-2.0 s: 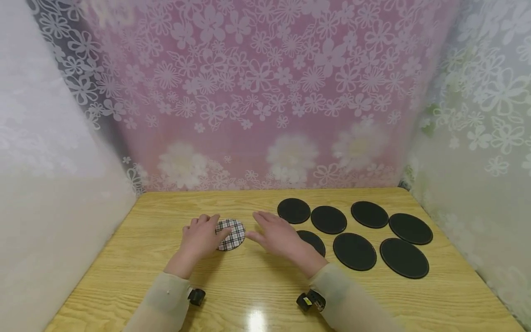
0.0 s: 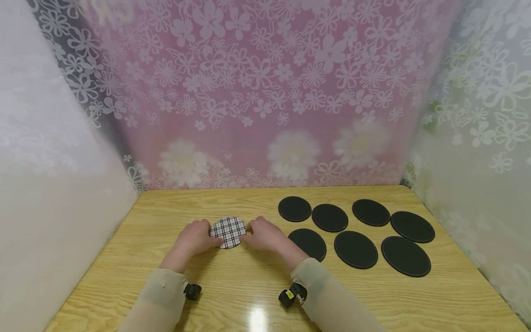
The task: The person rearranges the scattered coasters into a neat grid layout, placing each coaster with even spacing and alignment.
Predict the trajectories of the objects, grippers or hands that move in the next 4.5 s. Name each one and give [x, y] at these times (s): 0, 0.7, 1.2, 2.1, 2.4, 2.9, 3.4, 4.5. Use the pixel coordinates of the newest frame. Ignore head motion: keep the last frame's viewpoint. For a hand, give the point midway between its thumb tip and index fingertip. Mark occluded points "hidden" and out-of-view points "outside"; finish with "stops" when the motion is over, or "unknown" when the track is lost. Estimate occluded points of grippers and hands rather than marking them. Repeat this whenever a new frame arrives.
plaid round coaster: [228, 232] [231, 230] [240, 230] [242, 237] stops
left hand: [223, 240] [226, 235] [234, 233] [236, 241] [236, 242] [236, 242] [235, 240] [271, 217]
right hand: [250, 235] [253, 229] [263, 229] [265, 235] [265, 235] [265, 235] [265, 232] [304, 209]

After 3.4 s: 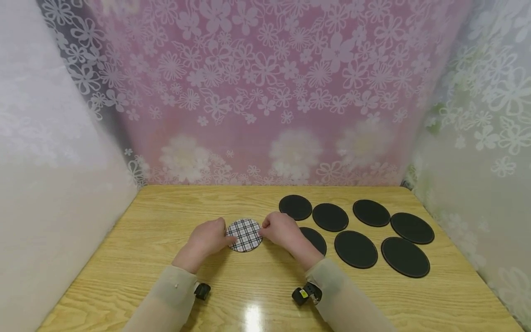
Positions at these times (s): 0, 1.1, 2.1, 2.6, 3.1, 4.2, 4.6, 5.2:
left hand: [236, 238] [272, 215] [298, 239] [299, 246] [297, 247] [295, 245] [295, 244] [294, 234]
right hand: [266, 230] [306, 208] [326, 235] [328, 241] [327, 244] [327, 240] [324, 237] [322, 230]

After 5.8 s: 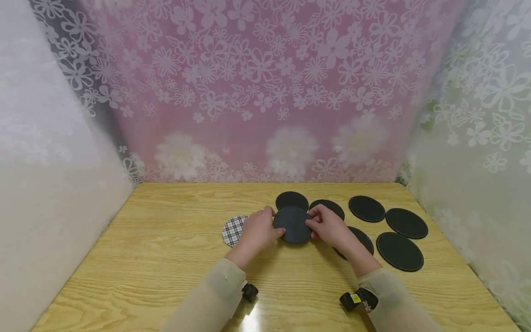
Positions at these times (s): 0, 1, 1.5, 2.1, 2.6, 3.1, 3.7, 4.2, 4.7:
black round coaster: [293, 225] [276, 213] [270, 209] [259, 201] [252, 198] [246, 197] [244, 201] stops
left hand: [285, 223] [270, 211] [264, 207] [253, 200] [247, 197] [239, 196] [238, 202] stops
right hand: [312, 219] [296, 208] [290, 203] [279, 195] [270, 194] [263, 195] [260, 197] stops

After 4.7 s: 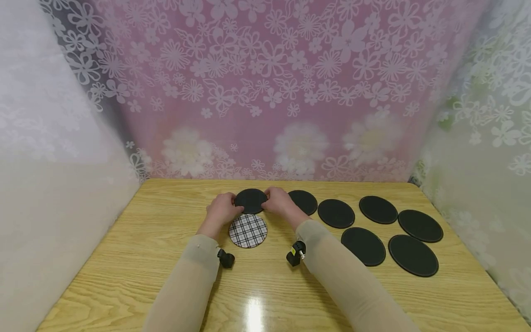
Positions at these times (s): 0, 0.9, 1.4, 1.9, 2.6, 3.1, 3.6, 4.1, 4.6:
left hand: [246, 202] [245, 200] [256, 196] [275, 197] [292, 200] [294, 201] stops
right hand: [268, 198] [270, 198] [281, 197] [302, 197] [318, 196] [319, 198] [318, 201] [317, 203] [318, 197]

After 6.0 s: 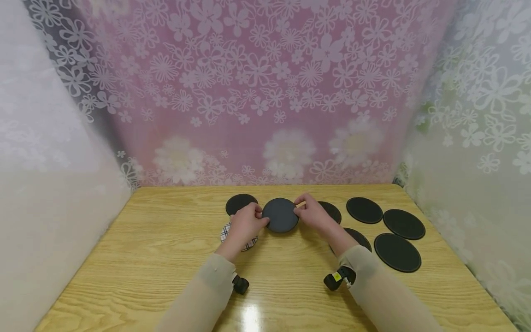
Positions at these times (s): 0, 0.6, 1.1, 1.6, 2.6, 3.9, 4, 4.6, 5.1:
black round coaster: [280, 215] [277, 228] [278, 230] [277, 234] stops
left hand: [271, 215] [268, 224] [266, 230] [266, 230] [267, 232] [288, 213] [290, 212] [301, 207] [310, 207]
right hand: [300, 206] [295, 216] [296, 221] [295, 226] [296, 228] [317, 210] [319, 210] [334, 204] [344, 209]

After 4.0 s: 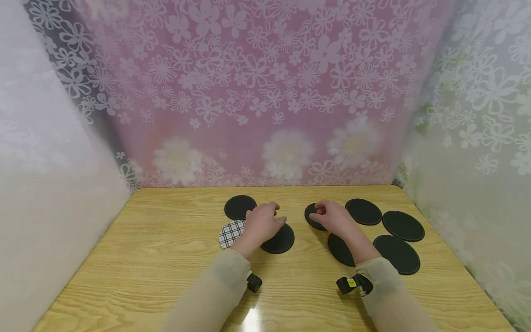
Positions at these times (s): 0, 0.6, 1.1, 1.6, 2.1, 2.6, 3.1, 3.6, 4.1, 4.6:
left hand: [289, 213] [300, 208] [308, 208] [310, 215] [311, 216] [312, 217] [312, 217] [311, 217] [311, 215] [307, 209]
right hand: [318, 211] [333, 205] [343, 211] [343, 215] [343, 215] [343, 216] [343, 214] [343, 211] [342, 207] [339, 205]

